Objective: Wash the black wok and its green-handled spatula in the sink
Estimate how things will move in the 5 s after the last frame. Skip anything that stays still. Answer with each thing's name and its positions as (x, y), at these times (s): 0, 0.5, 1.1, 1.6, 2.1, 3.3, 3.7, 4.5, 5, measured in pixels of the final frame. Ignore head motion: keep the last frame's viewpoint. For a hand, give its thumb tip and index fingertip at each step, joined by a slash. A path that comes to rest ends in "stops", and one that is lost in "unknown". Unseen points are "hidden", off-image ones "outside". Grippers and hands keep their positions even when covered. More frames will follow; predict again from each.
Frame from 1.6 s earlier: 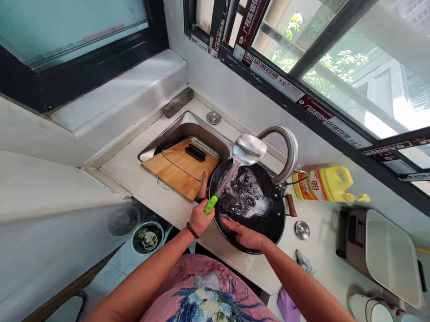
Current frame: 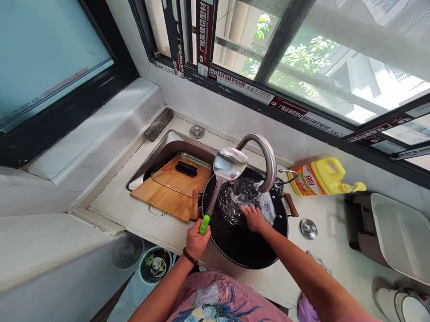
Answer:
gray scouring cloth: hidden hidden hidden hidden hidden (237, 230) (231, 202) (228, 215) (225, 225)
right hand: (248, 227)/(239, 209) (243, 231)/(231, 212) (242, 222)/(232, 205) (251, 220)/(241, 205) (245, 221)/(238, 204) (243, 240)/(237, 240) (236, 215)/(228, 206) unknown

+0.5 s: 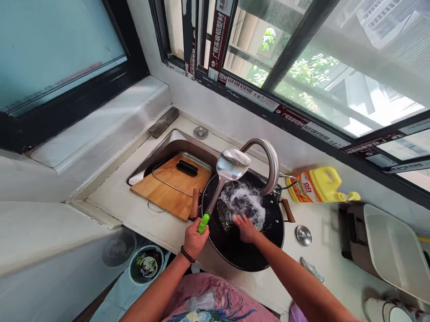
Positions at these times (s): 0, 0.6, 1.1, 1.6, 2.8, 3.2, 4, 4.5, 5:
gray scouring cloth: hidden hidden hidden hidden (234, 231) (230, 204) (226, 216) (222, 226) (247, 236)
right hand: (240, 233)/(229, 213) (240, 224)/(230, 206) (249, 223)/(239, 207) (243, 223)/(236, 206) (239, 241)/(233, 241) (234, 216)/(227, 207) unknown

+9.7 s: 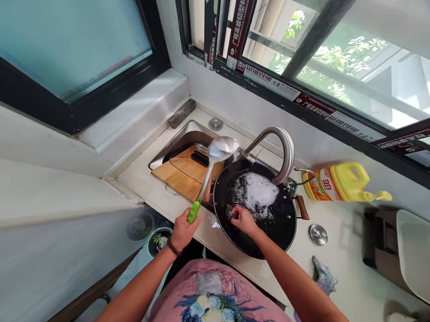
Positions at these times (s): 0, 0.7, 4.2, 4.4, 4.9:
green-handled metal spatula: (208, 176) (230, 214) (264, 202) (259, 201) (267, 215)
gray scouring cloth: (230, 213) (256, 205) hidden (242, 188) hidden
left hand: (200, 217)/(197, 219) (196, 237)/(196, 235) unknown
right hand: (232, 221)/(230, 215) (259, 203)/(256, 202) (263, 207)/(259, 205) (259, 206)/(259, 211) (258, 194)/(257, 203)

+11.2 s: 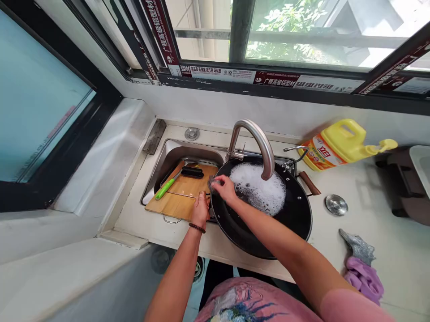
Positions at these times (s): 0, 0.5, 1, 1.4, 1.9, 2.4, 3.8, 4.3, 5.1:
black wok with wooden handles: (261, 206) (260, 206) (258, 206) (259, 207) (259, 210) (258, 220) (255, 239) (256, 241) (302, 247)
gray scouring cloth: (213, 184) (231, 235) (292, 251) (299, 201) (292, 184) (295, 188) (233, 170) (260, 186) (260, 207)
left hand: (202, 191)/(205, 200) (211, 192)/(207, 198) (212, 192)/(207, 198) (211, 193)/(207, 199) (213, 196)/(207, 203) (213, 204)/(206, 204) (201, 228)/(192, 227) (202, 233)/(194, 234) (278, 233)/(248, 221)
right hand: (214, 182)/(215, 180) (233, 242)/(229, 236) (294, 259)/(287, 253) (306, 204)/(296, 203) (298, 191)/(292, 182) (300, 192)/(300, 187) (235, 171)/(233, 165) (263, 191)/(259, 188) (259, 215)/(259, 214)

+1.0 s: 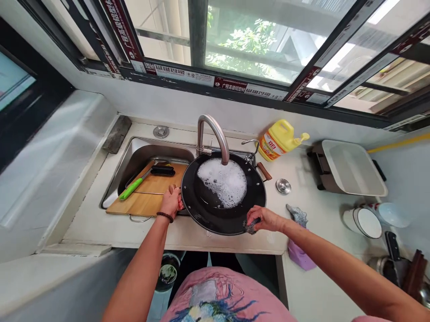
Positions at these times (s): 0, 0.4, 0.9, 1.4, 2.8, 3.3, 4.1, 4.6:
black wok with wooden handles: (224, 193) (224, 194) (224, 196) (224, 204) (220, 218) (220, 219) (245, 207) (265, 198)
gray scouring cloth: (251, 226) (257, 187) (252, 174) (254, 177) (202, 165) (226, 177) (228, 196) (212, 201)
left hand: (182, 185)/(177, 192) (181, 186)/(177, 192) (183, 188)/(177, 195) (182, 195)/(176, 197) (169, 216)/(161, 218) (170, 220)/(162, 223) (224, 195)/(206, 194) (266, 182)/(237, 179)
right hand: (253, 232)/(248, 228) (262, 189)/(255, 189) (256, 179)/(252, 172) (258, 180)/(258, 176) (204, 166)/(202, 160) (229, 182)/(226, 180) (227, 203)/(227, 202) (211, 207)/(209, 206)

